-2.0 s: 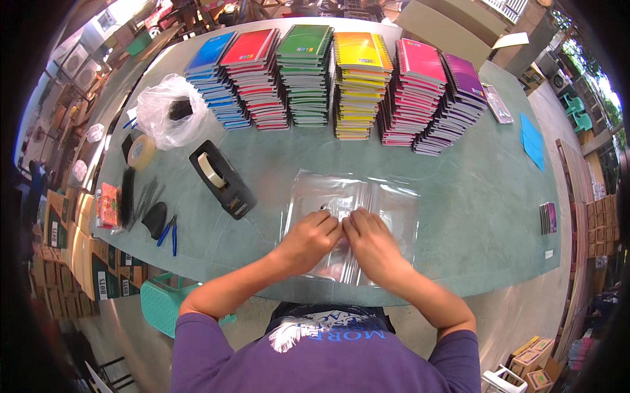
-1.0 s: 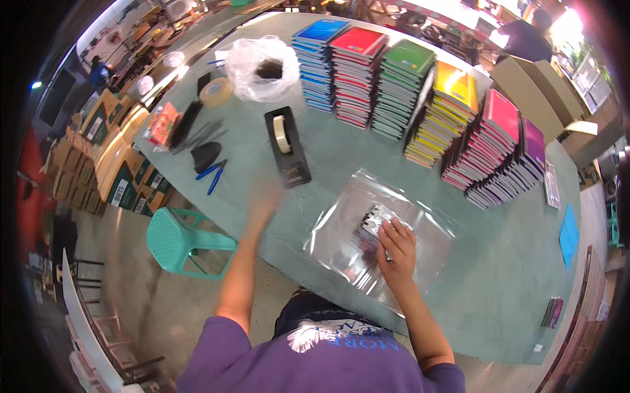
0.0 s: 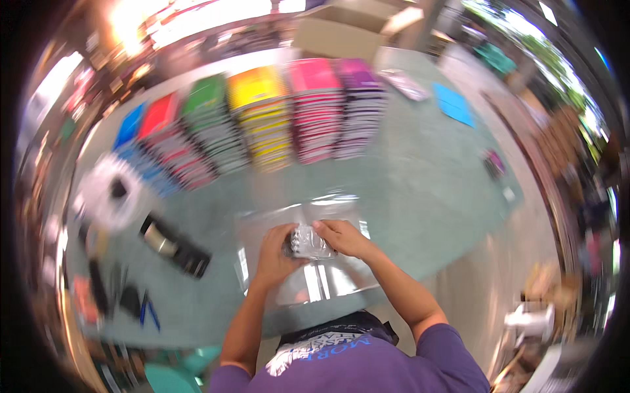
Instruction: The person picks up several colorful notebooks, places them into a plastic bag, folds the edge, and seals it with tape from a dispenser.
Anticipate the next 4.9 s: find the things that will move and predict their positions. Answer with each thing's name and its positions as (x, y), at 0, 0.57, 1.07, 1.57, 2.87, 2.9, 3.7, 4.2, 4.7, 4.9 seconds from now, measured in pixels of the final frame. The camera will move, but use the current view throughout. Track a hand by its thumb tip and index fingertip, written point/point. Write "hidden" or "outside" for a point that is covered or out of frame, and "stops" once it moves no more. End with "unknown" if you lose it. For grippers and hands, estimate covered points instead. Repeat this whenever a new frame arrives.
plastic-wrapped notebook pack: (309, 242) (469, 202) (493, 159) (505, 162) stops
bunch of colorful spiral notebooks: hidden hidden hidden hidden (218, 172) (224, 173) (231, 189) (254, 192) (264, 197) (274, 219)
left hand: (314, 263)/(301, 227) (431, 283)/(441, 268) (425, 271)/(430, 260) (440, 252)/(440, 248) (190, 149)/(181, 140) (196, 154)/(185, 142) (200, 163)/(195, 151) (228, 172)/(223, 164) (212, 129)/(217, 114) (249, 183)/(272, 182)
right hand: (313, 225)/(314, 232) (460, 218)/(475, 189) (487, 173)/(497, 154) (530, 139)/(527, 139) (230, 160)/(221, 167) (230, 158)/(220, 166) (240, 166)/(230, 179) (264, 171)/(251, 174) (271, 193)/(267, 188) (290, 195)/(274, 196)

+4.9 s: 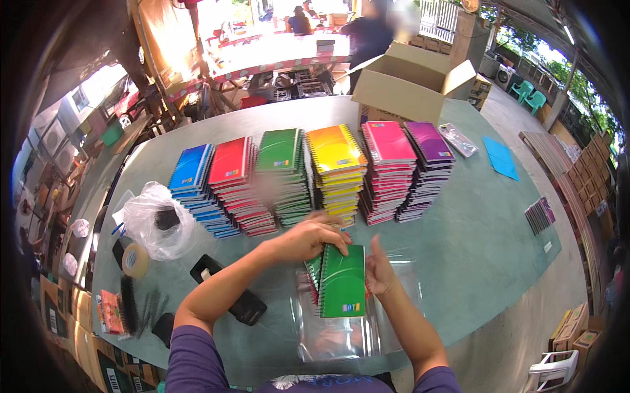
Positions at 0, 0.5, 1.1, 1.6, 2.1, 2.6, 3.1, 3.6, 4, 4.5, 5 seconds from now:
bunch of colorful spiral notebooks: (340, 281) (373, 267) (377, 246) (361, 243) (386, 251) (406, 262) (423, 267) (430, 276) (385, 311) (354, 321) (362, 324)
left hand: (319, 246)/(344, 249) (356, 259)/(387, 251) (348, 170)/(337, 156) (339, 167)/(330, 154) (418, 198)/(407, 181) (399, 230)/(423, 228) (419, 232)/(437, 229) (433, 242)/(440, 227) (376, 332)/(380, 306) (363, 342)/(340, 307) (355, 336)/(346, 314)
right hand: (357, 259)/(338, 257) (399, 249)/(366, 255) (395, 247)/(381, 242) (374, 240)/(359, 235) (403, 248)/(384, 241) (421, 253)/(405, 248) (450, 246)/(423, 244) (455, 256)/(435, 254) (389, 283)/(379, 270) (357, 349)/(363, 303) (359, 337)/(363, 312)

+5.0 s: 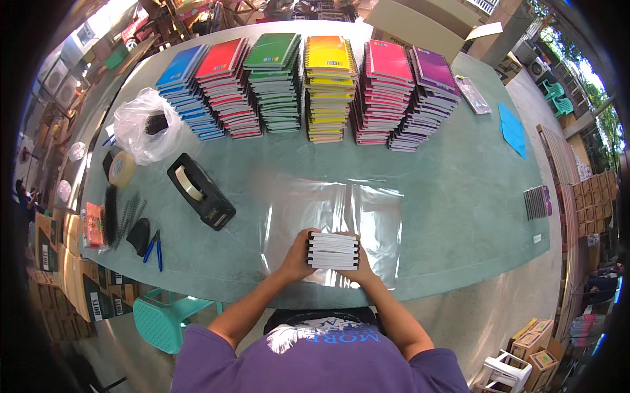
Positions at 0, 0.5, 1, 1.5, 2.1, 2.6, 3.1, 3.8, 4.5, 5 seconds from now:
bunch of colorful spiral notebooks: (333, 251) (341, 230) (339, 227) (337, 226) (334, 227) (334, 226) (342, 229) (340, 232) (338, 225) (332, 230)
left hand: (322, 263)/(317, 234) (339, 264)/(329, 226) (339, 253)/(323, 239) (322, 243)/(314, 240) (387, 267)/(380, 266) (336, 208)/(318, 192) (372, 204)/(356, 182) (299, 206)/(299, 196) (333, 239)/(327, 243) (345, 251)/(337, 246)
right hand: (326, 263)/(335, 236) (337, 248)/(352, 225) (339, 234)/(359, 251) (339, 232)/(361, 250) (412, 244)/(412, 252) (365, 237)/(370, 242) (339, 245)/(345, 243) (350, 245)/(350, 236) (348, 254)/(339, 209) (336, 221)/(330, 208)

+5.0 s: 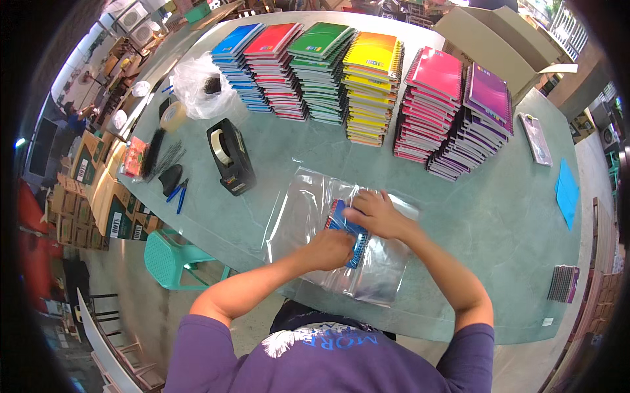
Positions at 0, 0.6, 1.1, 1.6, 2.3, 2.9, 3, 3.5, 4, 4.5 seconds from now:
bunch of colorful spiral notebooks: (348, 233) (353, 226) (356, 229) (350, 233) (356, 233) (345, 246) (346, 247) (348, 243) (349, 247) (341, 241)
clear plastic wrapping sheet: (345, 234) (351, 229) (353, 230) (349, 233) (355, 233) (342, 248) (343, 248) (346, 245) (348, 248) (339, 241)
left hand: (347, 257)/(342, 250) (350, 253)/(344, 245) (234, 173)/(235, 178) (340, 226)/(331, 225) (337, 247)/(326, 204) (318, 269)/(329, 250) (326, 275)/(338, 254) (324, 237)/(330, 236) (339, 246)/(340, 243) (328, 263)/(326, 247)
right hand: (347, 225)/(349, 211) (364, 253)/(356, 236) (357, 244)/(363, 236) (351, 247)/(366, 204) (360, 256)/(385, 228) (358, 281)/(364, 266) (374, 278)/(384, 270) (352, 272)/(346, 256) (351, 268)/(345, 254) (346, 264)/(347, 256)

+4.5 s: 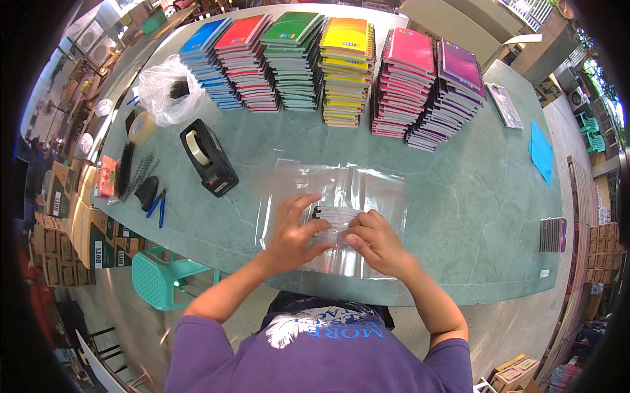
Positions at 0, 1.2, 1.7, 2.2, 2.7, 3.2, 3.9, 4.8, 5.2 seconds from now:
bunch of colorful spiral notebooks: (337, 222) (340, 224) (333, 228) (340, 225) (333, 230) (324, 233) (331, 223) (343, 224) (337, 224)
clear plastic wrapping sheet: (337, 222) (340, 224) (333, 228) (340, 225) (333, 230) (324, 233) (331, 223) (343, 224) (337, 224)
left hand: (328, 246)/(324, 230) (209, 176)/(201, 176) (207, 199)/(208, 204) (335, 234)/(331, 244) (334, 247)/(319, 253) (365, 262)/(365, 241) (318, 273)/(327, 241) (328, 225)/(327, 224) (322, 205)/(331, 189)
right hand: (346, 244)/(346, 237) (353, 250)/(344, 241) (347, 249)/(339, 241) (348, 245)/(349, 241) (336, 234)/(342, 201) (357, 237)/(350, 180) (407, 235)/(402, 216) (346, 246)/(340, 230) (350, 247)/(339, 231)

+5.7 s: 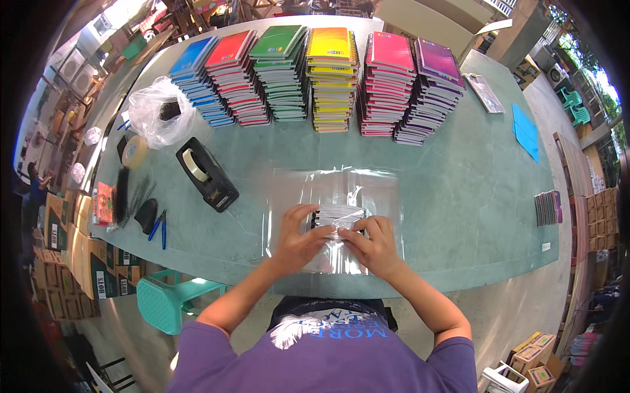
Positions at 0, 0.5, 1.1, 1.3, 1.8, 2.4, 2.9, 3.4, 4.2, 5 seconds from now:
bunch of colorful spiral notebooks: (339, 220) (340, 219) (337, 226) (335, 226) (335, 223) (336, 223) (331, 223) (339, 221) (344, 225) (470, 234)
clear plastic wrapping sheet: (339, 220) (340, 219) (337, 226) (335, 226) (335, 223) (336, 223) (331, 223) (339, 221) (344, 225) (470, 234)
left hand: (321, 238)/(327, 226) (333, 230)/(328, 198) (324, 250)/(329, 238) (325, 251)/(329, 240) (207, 179)/(212, 188) (322, 241)/(327, 245) (217, 197)/(213, 203) (221, 203)/(223, 210) (317, 242)/(320, 210) (435, 294)/(443, 288)
right hand: (346, 243)/(342, 232) (347, 221)/(356, 209) (346, 253)/(341, 236) (341, 245)/(341, 234) (340, 242)/(342, 239) (340, 241)/(339, 209) (334, 234)/(331, 200) (349, 208)/(339, 205) (352, 219)/(356, 210) (459, 254)/(473, 218)

